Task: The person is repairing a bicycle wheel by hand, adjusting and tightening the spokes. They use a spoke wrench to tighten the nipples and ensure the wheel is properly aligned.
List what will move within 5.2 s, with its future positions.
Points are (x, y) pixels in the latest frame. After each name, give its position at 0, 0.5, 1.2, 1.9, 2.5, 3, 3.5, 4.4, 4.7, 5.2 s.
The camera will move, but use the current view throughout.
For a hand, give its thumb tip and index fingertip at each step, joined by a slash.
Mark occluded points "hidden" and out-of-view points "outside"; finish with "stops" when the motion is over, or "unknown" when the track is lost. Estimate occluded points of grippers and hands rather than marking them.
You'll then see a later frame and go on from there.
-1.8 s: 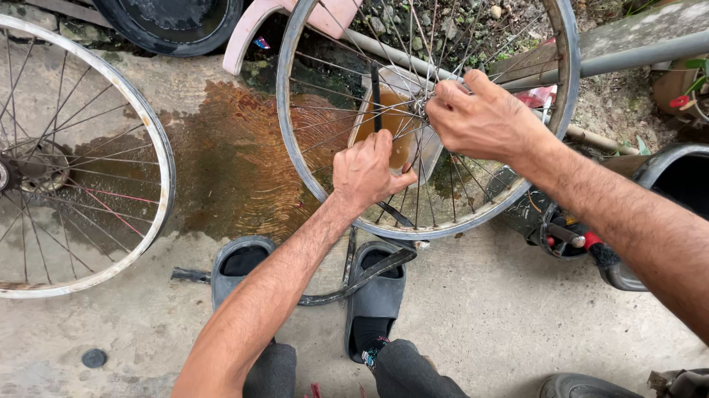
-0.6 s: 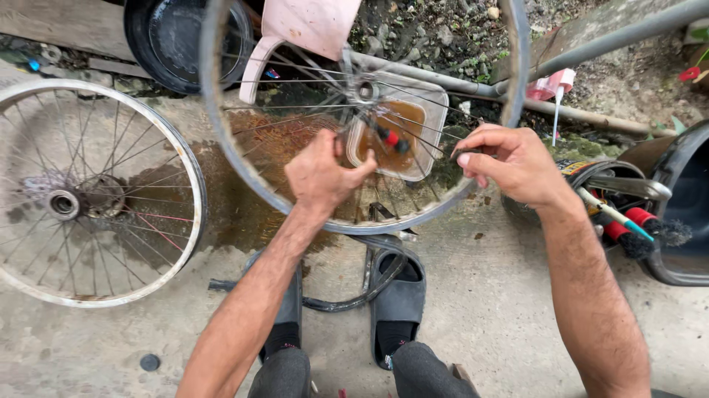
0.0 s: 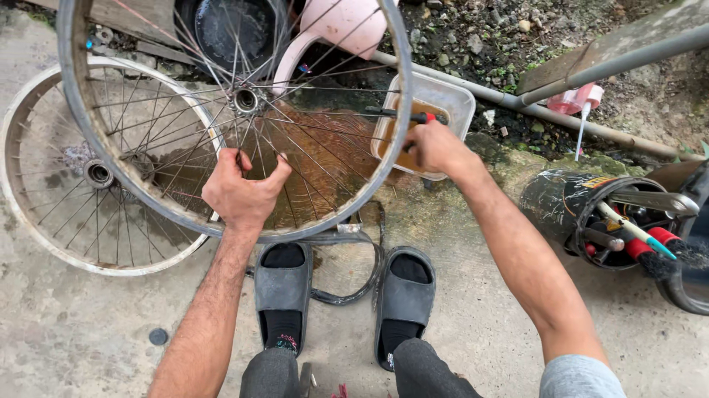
grey-rimmed spoked bicycle wheel: (244, 97) (241, 106) (246, 122) (257, 127) (260, 125) (262, 126) (261, 126) (264, 128) stops
small dark abrasive pad: hidden hidden (318, 161) (265, 145) (278, 161) (304, 164) (314, 161) (284, 158) (291, 155) (296, 159)
left hand: (280, 155)/(247, 165) (275, 155)/(245, 165) (274, 163)/(249, 168) (287, 171)/(249, 168) (289, 175)/(250, 164) (290, 173)/(250, 161) (292, 192)/(267, 187) (297, 174)/(291, 184) (289, 179)/(290, 182) (290, 179)/(297, 189)
right hand: (418, 150)/(407, 146) (396, 153)/(393, 151) (317, 166)/(318, 161) (264, 149)/(268, 147) (275, 158)/(275, 155) (307, 165)/(310, 161) (314, 159)/(316, 155) (285, 162)/(285, 156) (290, 157)/(292, 153) (297, 157)/(300, 152)

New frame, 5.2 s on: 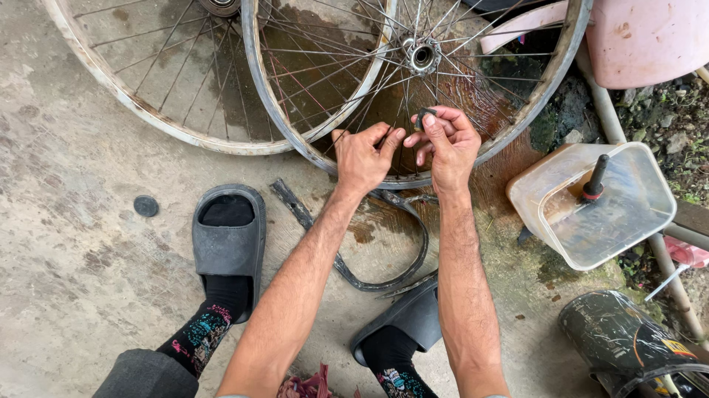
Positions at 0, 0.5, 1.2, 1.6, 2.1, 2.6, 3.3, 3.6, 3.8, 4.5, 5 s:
small dark abrasive pad: (424, 116) (402, 107) (399, 100) (402, 104) (405, 109) (408, 113) (405, 116) (402, 114) (400, 107) (411, 118) (419, 126)
right hand: (430, 118)/(432, 112) (404, 111)/(409, 104) (400, 110)/(404, 102) (397, 113)/(401, 109) (399, 118)/(402, 116) (411, 116)/(408, 109) (410, 109)/(403, 106) (401, 112)/(404, 106) (401, 115)/(404, 106) (399, 119)/(401, 108) (413, 128)/(417, 120)

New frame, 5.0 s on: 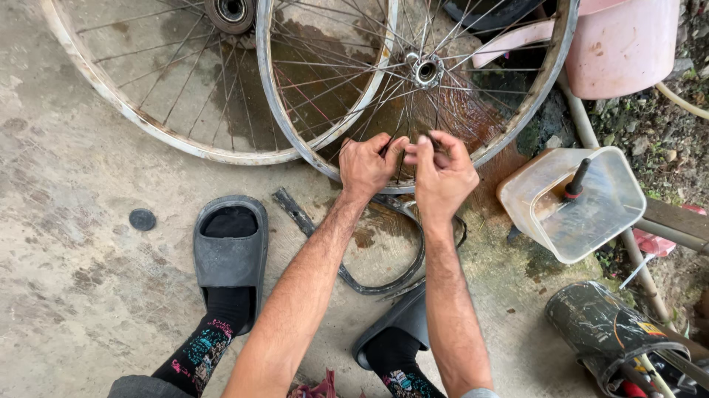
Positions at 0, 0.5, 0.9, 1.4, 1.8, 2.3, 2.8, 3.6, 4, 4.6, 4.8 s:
small dark abrasive pad: (430, 140) (411, 138) (410, 125) (409, 110) (414, 111) (414, 109) (419, 101) (406, 126) (410, 119) (456, 145) (510, 182)
left hand: (404, 139)/(388, 154) (395, 141)/(391, 143) (404, 136)/(387, 149) (403, 138)/(389, 148) (404, 139)/(393, 140) (403, 138)/(392, 143) (401, 142)/(391, 140) (404, 136)/(386, 148) (406, 135)/(388, 147) (408, 142)/(387, 158) (407, 146)/(390, 151)
right hand: (425, 142)/(428, 134) (408, 125)/(412, 125) (413, 132)/(417, 128) (421, 115)/(409, 108) (420, 114)/(404, 111) (423, 115)/(413, 106) (425, 112)/(415, 107) (416, 121)/(405, 114) (419, 121)/(409, 114) (453, 148)/(452, 137) (505, 185)/(508, 176)

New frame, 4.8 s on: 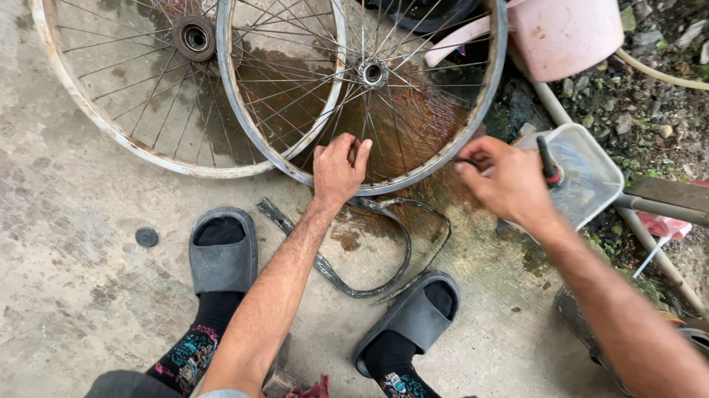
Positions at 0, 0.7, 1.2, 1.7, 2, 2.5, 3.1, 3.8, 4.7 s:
small dark abrasive pad: (468, 164) (496, 179) (513, 188) (410, 114) (395, 111) (388, 103) (395, 103) (391, 100) (428, 113)
left hand: (369, 144)/(356, 151) (412, 184)/(403, 179) (405, 166)/(397, 155) (438, 140)/(391, 121) (448, 151)/(401, 127) (450, 157)/(410, 131) (453, 156)/(401, 126) (441, 147)/(412, 133) (400, 119)/(396, 77)
right hand: (462, 166)/(467, 158) (498, 189)/(501, 179) (520, 194)/(512, 185) (416, 116)/(417, 110) (394, 112)/(399, 105) (396, 105)/(398, 99) (402, 106)/(399, 98) (403, 105)/(394, 92) (428, 114)/(432, 112)

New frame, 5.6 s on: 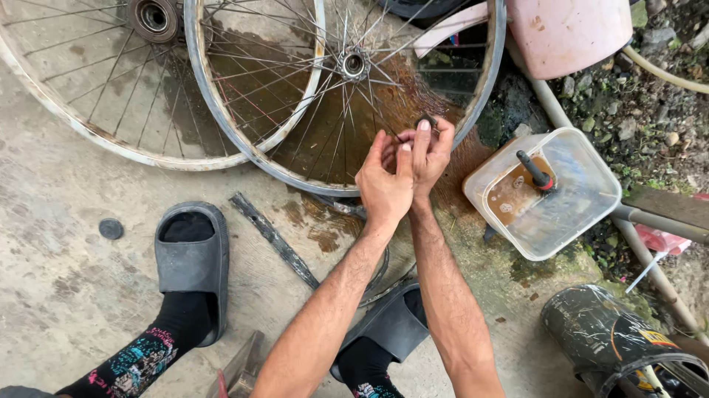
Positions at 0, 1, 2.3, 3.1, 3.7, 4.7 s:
grey-rimmed spoked bicycle wheel: (351, 63) (270, 61) (263, 44) stops
small dark abrasive pad: (425, 122) (346, 148) (243, 93) (248, 76) (252, 62) (259, 83)
left hand: (404, 149)/(383, 133) (318, 161)/(250, 116) (255, 94)/(249, 101) (265, 101)/(245, 94) (264, 106)/(248, 96) (265, 101)/(250, 91)
right hand: (424, 127)/(426, 125) (344, 149)/(347, 149) (246, 91)/(243, 82) (276, 84)/(280, 85) (252, 56)/(253, 60) (258, 79)/(262, 75)

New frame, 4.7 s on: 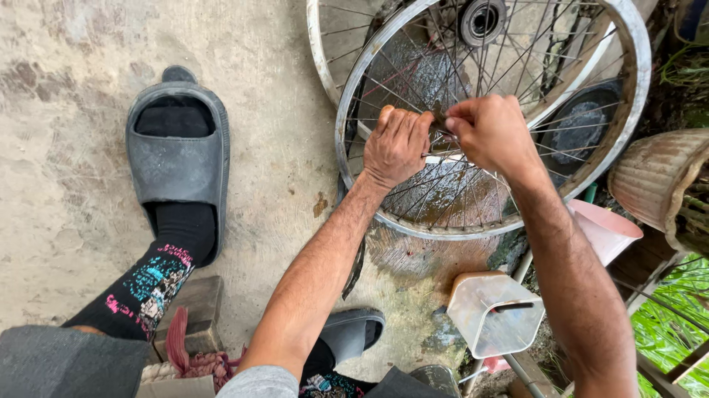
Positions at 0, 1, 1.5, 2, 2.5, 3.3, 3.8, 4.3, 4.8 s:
small dark abrasive pad: (442, 119) (463, 128) (460, 131) (458, 134) (456, 137) (460, 125) (464, 116) (448, 119) (434, 121)
right hand: (450, 122)/(449, 116) (471, 131)/(467, 125) (472, 131)/(459, 142) (455, 127)/(468, 129) (479, 138)/(450, 128) (469, 127)/(457, 121) (455, 112)/(451, 105) (453, 131)/(441, 129) (440, 124)/(438, 128)

